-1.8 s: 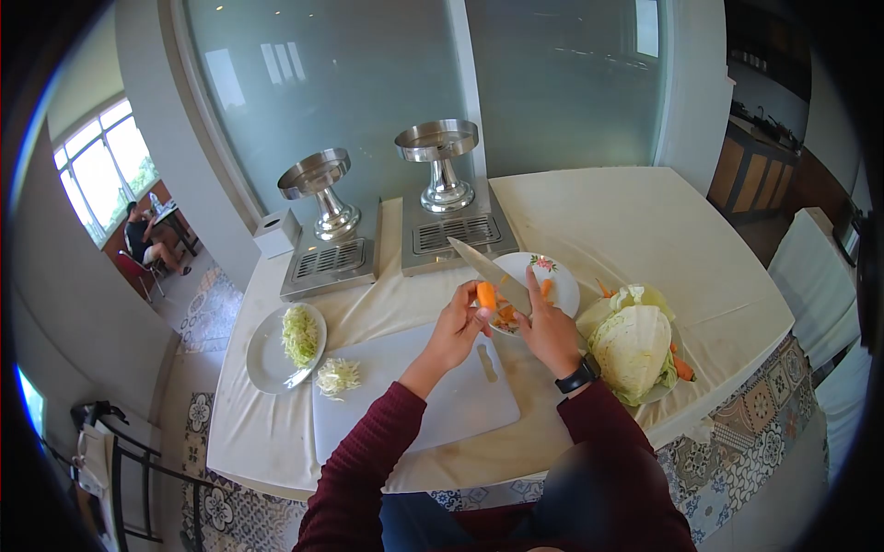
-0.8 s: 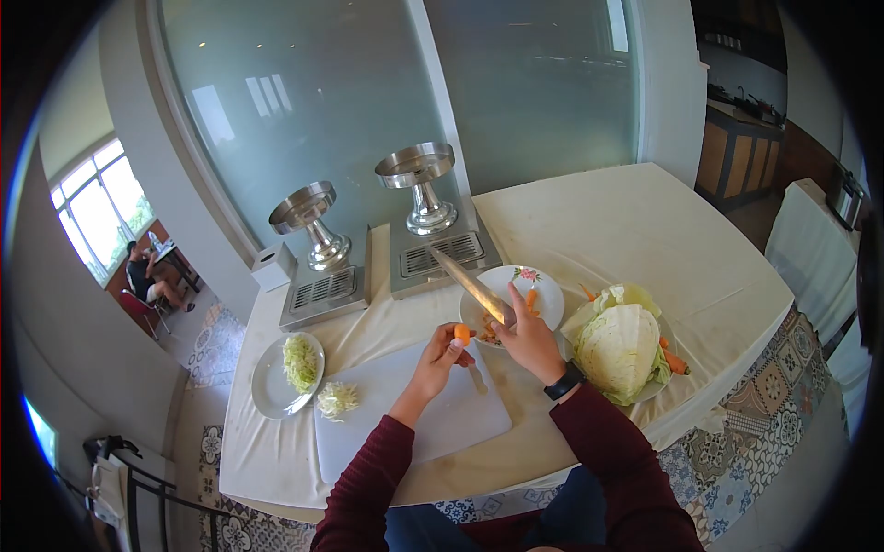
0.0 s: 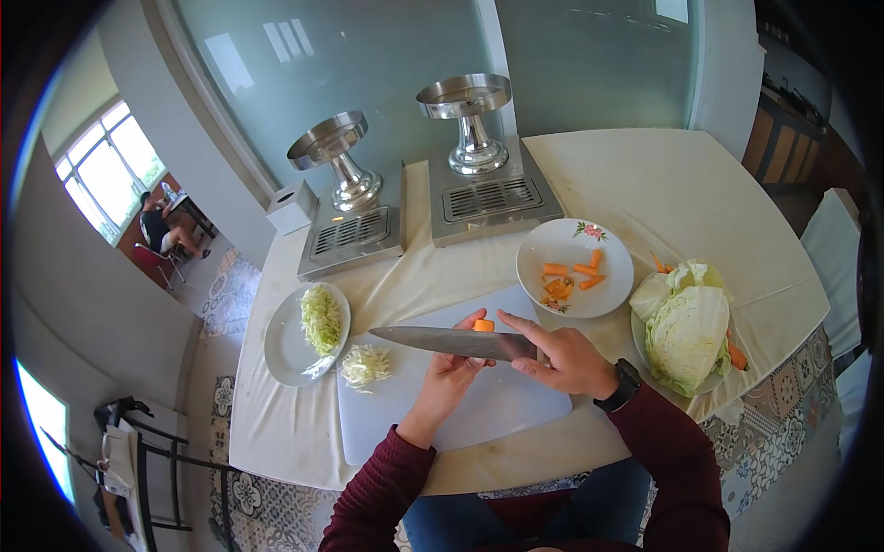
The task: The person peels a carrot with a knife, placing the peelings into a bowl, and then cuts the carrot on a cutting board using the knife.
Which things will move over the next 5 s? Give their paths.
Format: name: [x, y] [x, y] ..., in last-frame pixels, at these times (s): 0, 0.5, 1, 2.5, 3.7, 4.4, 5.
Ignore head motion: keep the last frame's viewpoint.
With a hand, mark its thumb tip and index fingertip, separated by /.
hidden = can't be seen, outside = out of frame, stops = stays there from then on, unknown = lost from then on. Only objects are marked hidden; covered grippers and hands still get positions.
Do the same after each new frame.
large kitchen knife with white handle: [477, 344] [470, 344] [476, 333] [456, 363] [451, 368] [476, 322] [456, 366]
short thick carrot piece: [483, 330] [483, 333] [477, 348] [467, 335] [467, 345] [472, 343] [475, 340]
left hand: [484, 353]/[479, 311] [490, 361]/[486, 321] [478, 357]/[472, 313] [456, 344]/[472, 316] [471, 366]/[477, 331] [472, 357]/[479, 313] [480, 371]/[483, 319]
right hand: [515, 368]/[503, 313] [514, 369]/[496, 324] [520, 361]/[502, 315] [503, 385]/[482, 339] [502, 394]/[481, 347] [522, 356]/[502, 315] [513, 387]/[488, 343]

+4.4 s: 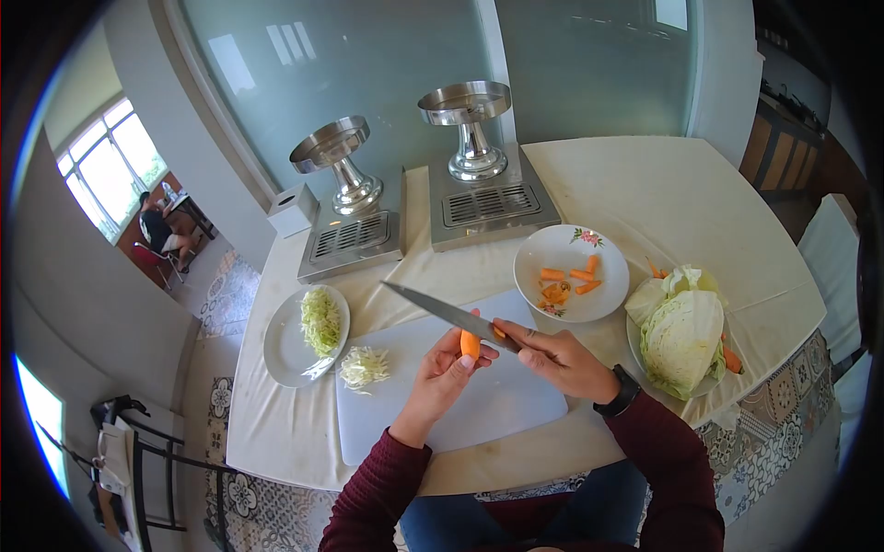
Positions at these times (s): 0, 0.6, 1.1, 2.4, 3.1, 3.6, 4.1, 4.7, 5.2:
large kitchen knife with white handle: [474, 324] [454, 367] [461, 354] [560, 244] [536, 258] [465, 355] [467, 343] [481, 313] [465, 347]
right hand: [519, 357]/[499, 318] [510, 388]/[485, 344] [508, 378]/[489, 332] [574, 293]/[570, 253] [556, 303]/[560, 264] [509, 378]/[496, 323] [511, 369]/[492, 324] [520, 350]/[509, 303] [511, 372]/[494, 323]

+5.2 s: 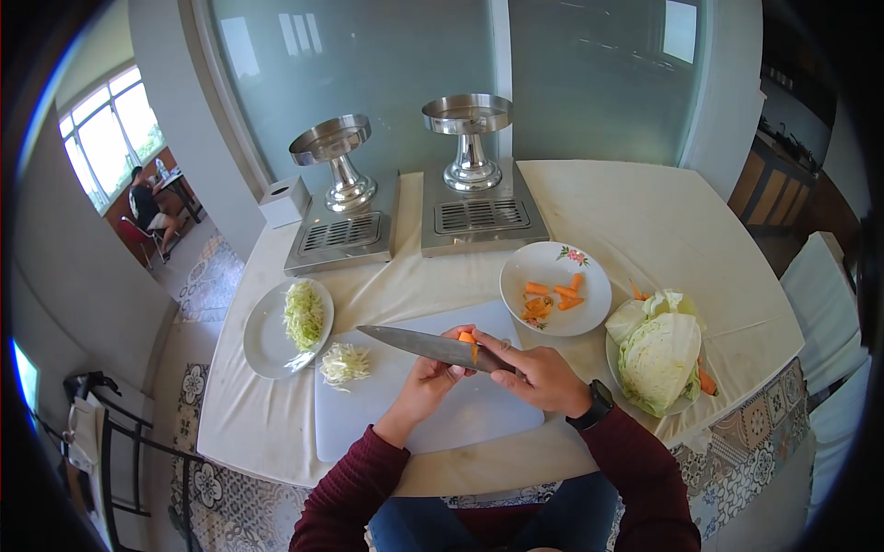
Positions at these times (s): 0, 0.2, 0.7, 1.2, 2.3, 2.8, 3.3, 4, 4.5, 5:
large kitchen knife with white handle: [450, 351] [450, 346] [454, 333] [449, 351] [544, 269] [556, 292] [536, 289] [555, 281] [561, 297] [530, 427]
short thick carrot piece: [466, 339] [464, 366] [454, 346] [464, 337] [453, 334] [447, 332] [449, 334] [452, 335] [443, 332] [428, 375]
left hand: [466, 365]/[469, 328] [468, 367]/[475, 333] [447, 348]/[459, 321] [453, 356]/[466, 323] [444, 343]/[457, 323] [437, 340]/[451, 316] [439, 340]/[453, 320] [441, 342]/[455, 321] [433, 338]/[445, 315] [422, 382]/[425, 366]
right hand: [494, 378]/[480, 329] [496, 375]/[480, 330] [495, 369]/[486, 328] [494, 377]/[481, 330] [555, 308]/[541, 287] [551, 323]/[553, 283] [557, 302]/[558, 327] [541, 318]/[562, 299] [547, 320]/[555, 303] [539, 465]/[534, 429]

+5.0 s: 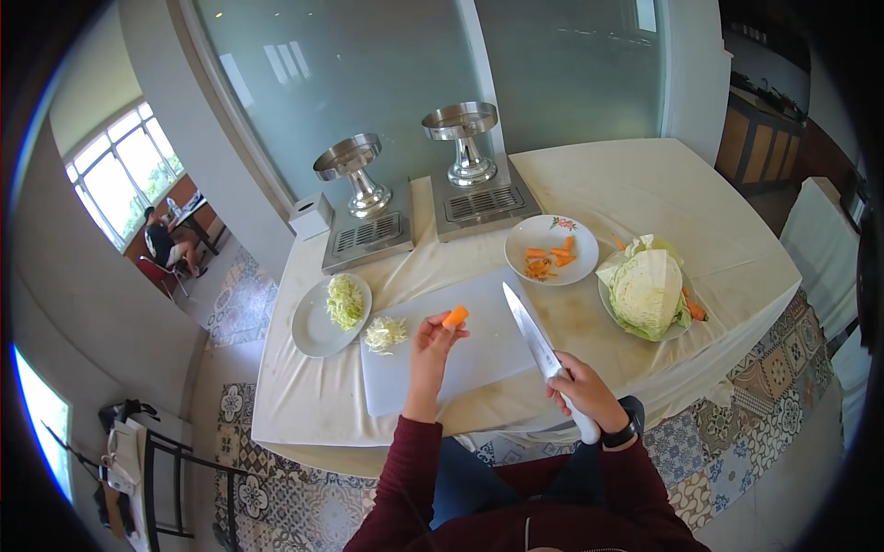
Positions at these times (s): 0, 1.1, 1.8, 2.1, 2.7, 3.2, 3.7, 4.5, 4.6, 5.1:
large kitchen knife with white handle: [540, 351] [519, 383] [503, 374] [503, 376] [511, 383] [506, 373] stops
short thick carrot piece: [454, 317] [484, 358] [483, 356] [483, 355] [484, 354] [482, 355] [492, 359] stops
left hand: [451, 325]/[452, 314] [483, 370]/[476, 347] [481, 367]/[473, 350] [483, 364]/[473, 350] [481, 366]/[471, 350] [482, 366]/[473, 351] [477, 344]/[480, 327] [508, 328]/[515, 304] stops
right hand: [552, 380]/[545, 355] [533, 421]/[529, 379] [521, 416]/[519, 376] [524, 421]/[521, 379] [542, 435]/[530, 388] [539, 424]/[525, 378] [536, 427]/[527, 382] [547, 421]/[526, 375] stops

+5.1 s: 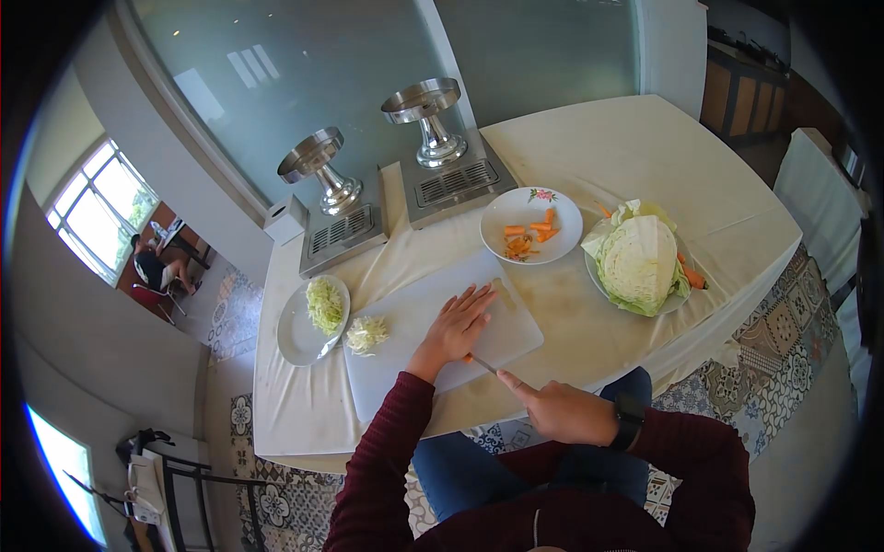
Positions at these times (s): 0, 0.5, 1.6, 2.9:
large kitchen knife with white handle: [488, 367] [488, 372] [507, 363] [509, 358]
short thick carrot piece: [467, 359] hidden [432, 366] hidden
left hand: [486, 318]/[492, 291] [483, 321]/[490, 293] [452, 366]/[429, 343] [441, 338]/[431, 324]
right hand: [537, 414]/[508, 367] [533, 419]/[505, 373] [535, 400]/[537, 353] [538, 402]/[535, 366]

